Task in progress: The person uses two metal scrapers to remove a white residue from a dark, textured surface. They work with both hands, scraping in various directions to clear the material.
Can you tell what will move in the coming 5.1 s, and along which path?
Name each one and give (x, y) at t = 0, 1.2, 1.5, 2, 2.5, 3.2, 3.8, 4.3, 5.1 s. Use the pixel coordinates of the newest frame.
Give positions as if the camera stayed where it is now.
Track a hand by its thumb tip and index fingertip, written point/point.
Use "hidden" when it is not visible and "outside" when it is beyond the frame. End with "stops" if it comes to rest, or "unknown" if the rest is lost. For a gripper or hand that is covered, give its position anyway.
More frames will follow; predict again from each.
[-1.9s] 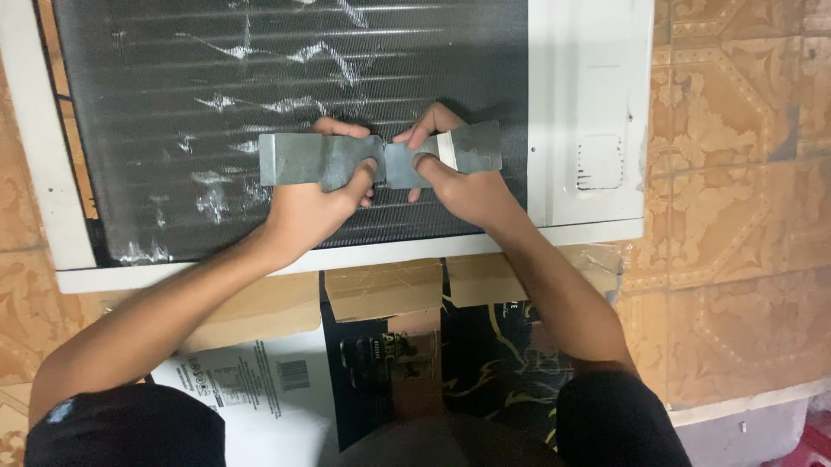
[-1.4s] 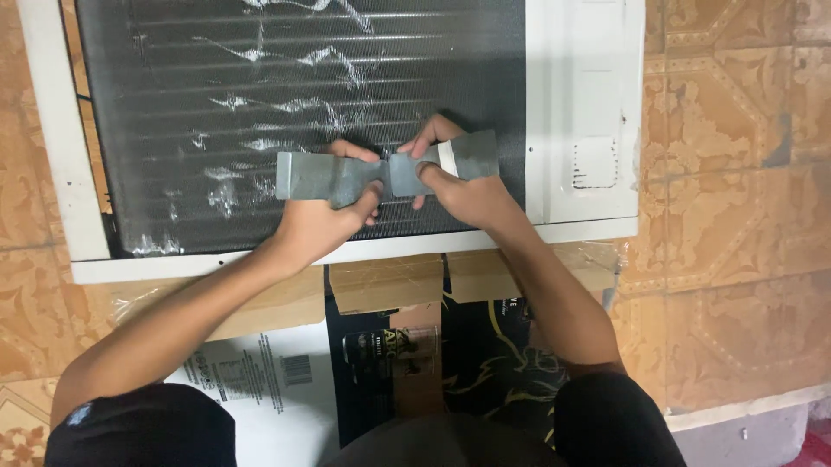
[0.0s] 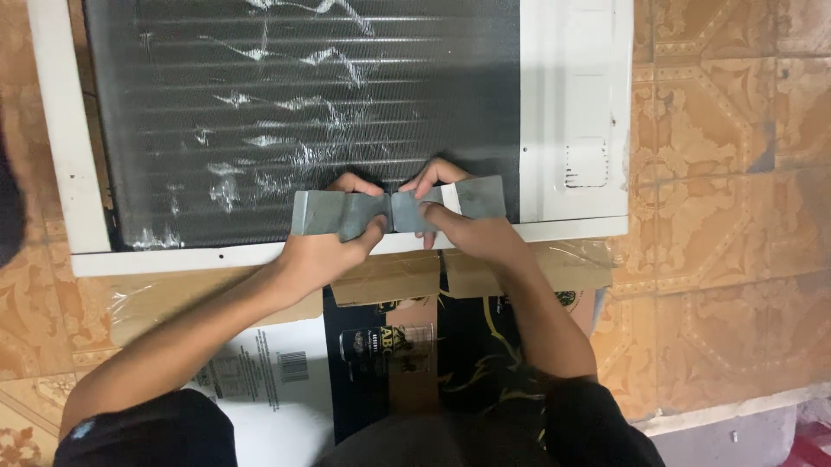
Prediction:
plain metal scraper: (340, 214) (315, 149) (314, 149) (329, 158) (334, 156) (256, 133) (208, 173) (212, 171) (228, 170)
metal scraper with white band: (448, 204) (477, 192) (476, 192) (476, 194) (474, 196) (474, 197) (456, 188) (451, 186) (342, 163)
left hand: (379, 222)/(380, 198) (359, 139)/(348, 113) (359, 139)/(349, 113) (367, 142)/(356, 120) (366, 138)/(356, 119) (318, 118)/(294, 93) (270, 174)/(252, 146) (267, 169)/(245, 143) (275, 170)/(256, 143)
right hand: (426, 201)/(420, 196) (448, 187)/(452, 170) (449, 189)/(452, 172) (448, 191)/(452, 174) (450, 193)/(450, 176) (448, 194)/(450, 177) (426, 192)/(439, 166) (434, 193)/(444, 161) (322, 158)/(326, 142)

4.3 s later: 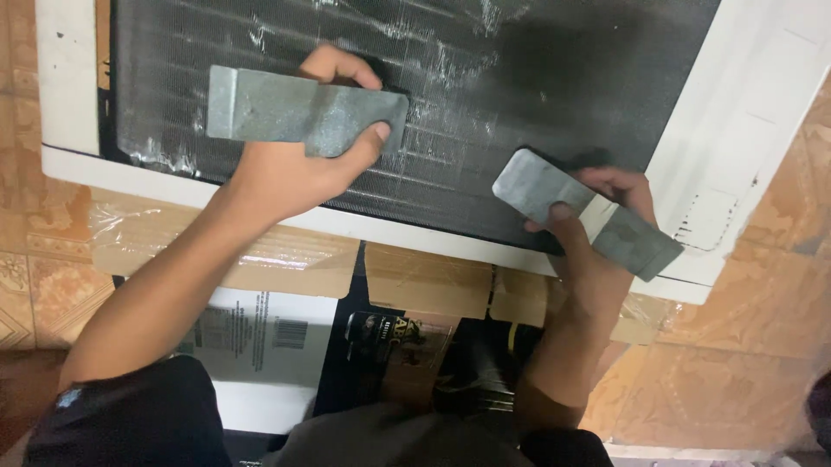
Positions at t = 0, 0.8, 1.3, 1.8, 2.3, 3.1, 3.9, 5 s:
plain metal scraper: (308, 112) (327, 114) (331, 108) (329, 107) (328, 106) (331, 120) (328, 112) (348, 130)
metal scraper with white band: (587, 213) (510, 168) (503, 149) (497, 147) (498, 150) (492, 157) (489, 159) (485, 201)
left hand: (377, 127)/(367, 87) (385, 130)/(380, 90) (387, 130)/(382, 90) (387, 132)/(377, 94) (386, 133)/(374, 97) (378, 142)/(374, 120) (376, 135)/(378, 114) (389, 158)/(390, 129)
right hand: (558, 212)/(590, 182) (482, 152)/(499, 135) (483, 135)/(494, 125) (480, 133)/(494, 125) (479, 137)/(493, 132) (474, 143)/(489, 141) (469, 147)/(482, 140) (466, 192)/(460, 198)

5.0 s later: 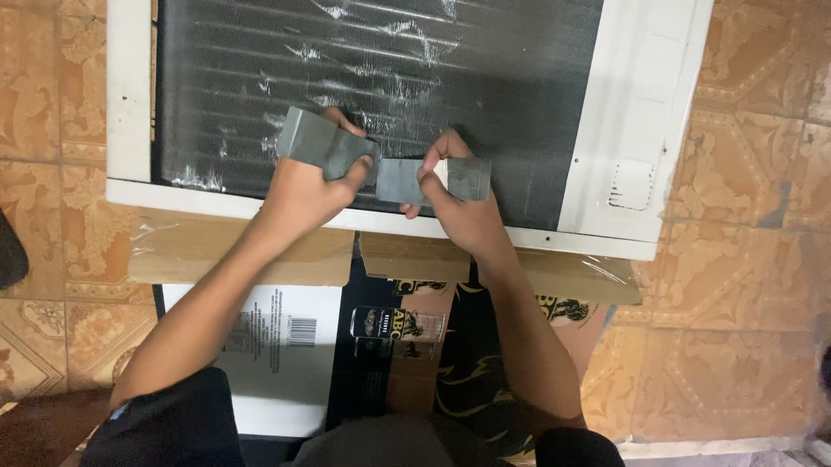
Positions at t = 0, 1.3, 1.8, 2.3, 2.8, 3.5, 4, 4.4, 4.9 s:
plain metal scraper: (328, 147) (320, 182) (194, 148) (221, 149) (145, 160) (128, 174) (132, 156) (152, 156) (152, 146)
metal scraper with white band: (434, 180) (429, 188) (495, 188) (491, 191) (485, 192) (411, 193) (270, 133) (307, 144) (306, 156)
left hand: (362, 165)/(360, 143) (357, 184)/(342, 170) (259, 140)/(243, 119) (277, 145)/(264, 123) (205, 140)/(178, 117) (177, 164)/(155, 148) (185, 153)/(178, 131) (212, 146)/(203, 127) (210, 143)/(203, 121)
right hand: (418, 175)/(414, 180) (417, 181)/(413, 186) (481, 180)/(498, 174) (477, 182)/(493, 177) (471, 182)/(489, 174) (383, 182)/(396, 173) (248, 146)/(265, 130) (268, 170)/(296, 146) (272, 210)/(295, 155)

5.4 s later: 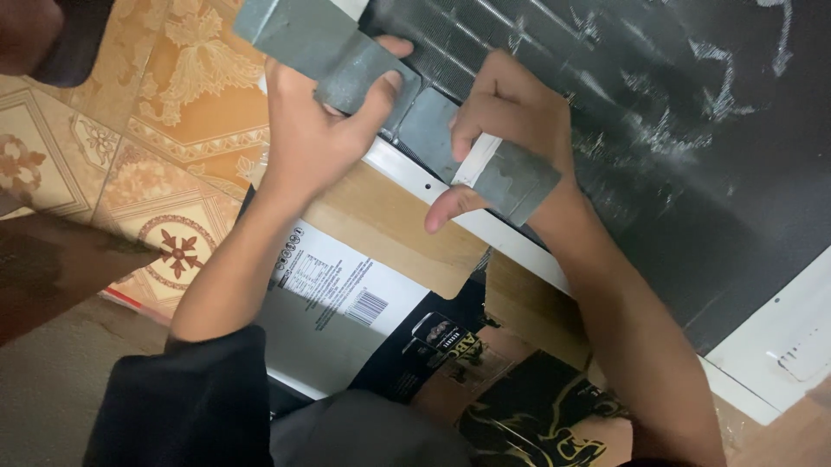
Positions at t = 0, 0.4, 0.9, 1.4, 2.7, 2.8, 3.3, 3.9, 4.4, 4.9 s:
plain metal scraper: (330, 54) (335, 54) (339, 53) (336, 52) (340, 58) (339, 58) (337, 54) (340, 54) (302, 46) (588, 12)
metal scraper with white band: (476, 156) (476, 158) (467, 170) (467, 167) (474, 172) (474, 173) (479, 170) (468, 167) (695, 120) (777, 76)
left hand: (386, 80)/(397, 55) (385, 82)/(396, 56) (383, 89)/(360, 49) (380, 98)/(362, 59) (385, 102)/(363, 53) (384, 101)/(366, 55) (385, 100)/(368, 51) (384, 103)/(369, 57) (359, 91)/(361, 75) outside/(563, 15)
right hand: (413, 234)/(466, 158) (420, 235)/(439, 155) (414, 199)/(416, 171) (413, 205)/(413, 180) (407, 206)/(416, 172) (406, 215)/(411, 173) (422, 189)/(434, 176) (403, 191)/(413, 156) (626, 111)/(674, 71) (726, 67)/(779, 43)

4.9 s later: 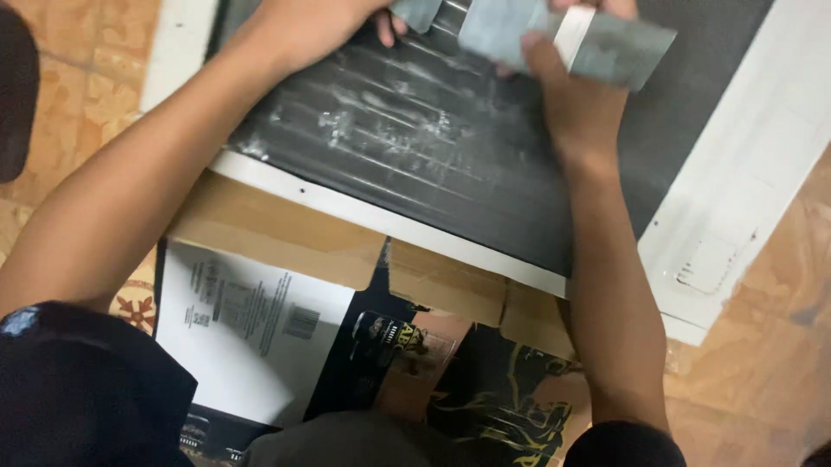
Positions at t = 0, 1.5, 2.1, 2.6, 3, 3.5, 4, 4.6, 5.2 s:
plain metal scraper: (415, 12) outside outside outside outside outside outside outside outside
metal scraper with white band: (569, 35) (591, 19) outside outside outside outside outside outside outside
left hand: outside/(400, 18) (463, 0)/outside outside outside outside outside outside outside outside
right hand: (531, 36)/(560, 9) (524, 55)/outside outside outside outside outside outside outside outside

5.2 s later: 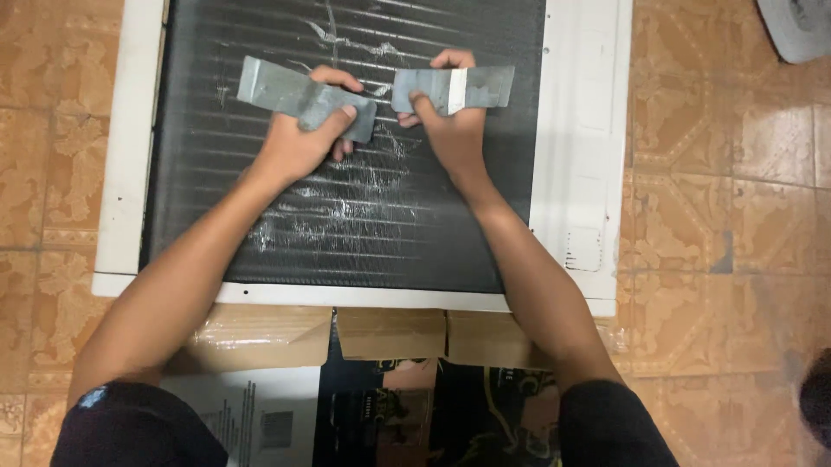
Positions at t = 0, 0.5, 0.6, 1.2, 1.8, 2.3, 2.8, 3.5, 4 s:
plain metal scraper: (308, 99) (332, 128) (342, 130) (347, 138) (346, 138) (345, 136) (347, 138) stops
metal scraper with white band: (453, 90) (472, 104) (478, 117) (449, 135) (446, 139) (448, 142) (451, 146) stops
left hand: (349, 111)/(353, 87) (371, 147)/(367, 120) (377, 155)/(375, 126) (379, 153)/(373, 126) (379, 153)/(373, 130) (377, 154)/(373, 127) (376, 158)/(374, 130) stops
right hand: (415, 97)/(433, 64) (430, 109)/(450, 77) (440, 124)/(461, 87) (424, 143)/(440, 118) (419, 143)/(431, 123) (418, 149)/(434, 125) (419, 154)/(437, 129) stops

